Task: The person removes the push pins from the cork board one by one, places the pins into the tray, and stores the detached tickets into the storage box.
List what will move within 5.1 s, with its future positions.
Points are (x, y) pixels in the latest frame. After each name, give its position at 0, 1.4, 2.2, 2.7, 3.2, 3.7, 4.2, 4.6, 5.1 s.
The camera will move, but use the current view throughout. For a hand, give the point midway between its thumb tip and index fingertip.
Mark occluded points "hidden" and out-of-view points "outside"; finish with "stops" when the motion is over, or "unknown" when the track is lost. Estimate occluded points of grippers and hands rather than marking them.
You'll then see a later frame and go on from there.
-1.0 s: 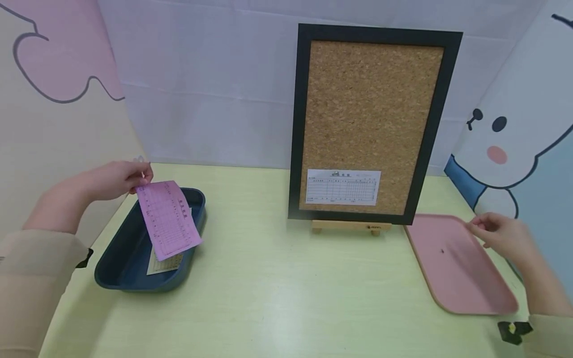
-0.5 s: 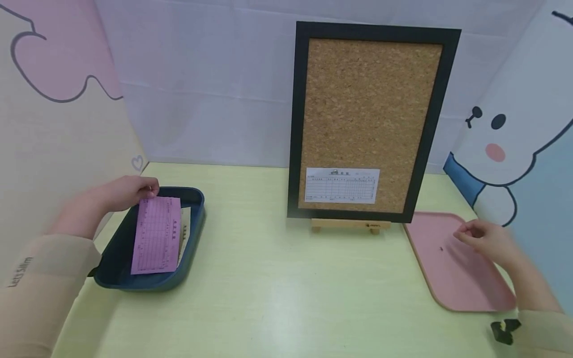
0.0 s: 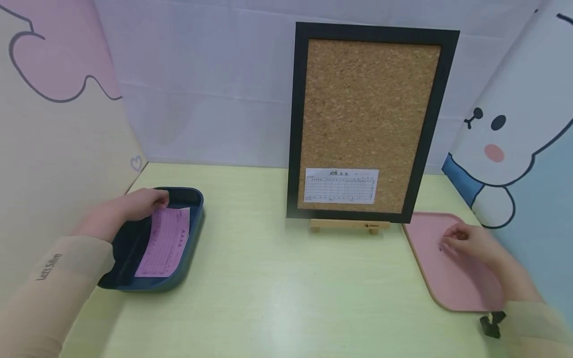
left hand: (162, 206) (177, 203) (212, 184) (231, 175) (259, 178) (285, 183) (300, 186) (305, 187) (310, 189)
right hand: (441, 239) (445, 234) (446, 205) (443, 186) (414, 178) (375, 181) (347, 178) (338, 176) (336, 174)

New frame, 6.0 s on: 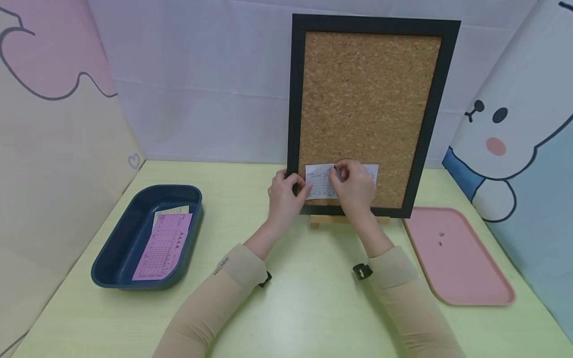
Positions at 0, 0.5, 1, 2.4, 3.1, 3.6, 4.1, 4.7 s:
small metal push pin: (334, 168) (334, 168) (334, 168) (334, 168) (334, 168) (334, 169) (338, 169) (350, 171)
right hand: (333, 168) (334, 168) (334, 168) (334, 169) (334, 169) (334, 170) (338, 172) (351, 172)

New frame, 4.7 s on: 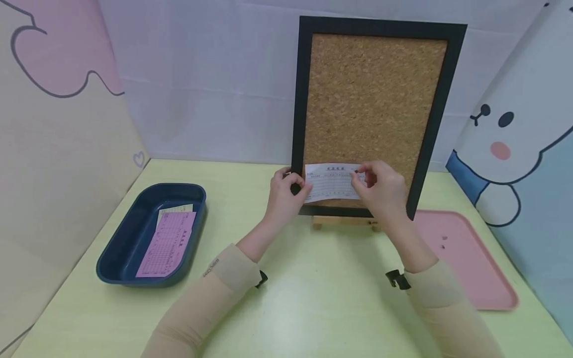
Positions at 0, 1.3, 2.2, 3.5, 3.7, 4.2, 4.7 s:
white paper ticket: (338, 182) (306, 177) (258, 176) (182, 181) (176, 189) (158, 205) (151, 224)
small metal push pin: (355, 172) (400, 175) (436, 187) (454, 204) (454, 209) (451, 214) (449, 226)
left hand: (306, 189) (275, 180) (230, 169) (160, 153) (156, 156) (149, 170) (150, 192)
right hand: (356, 173) (404, 174) (439, 188) (454, 207) (453, 212) (451, 216) (449, 225)

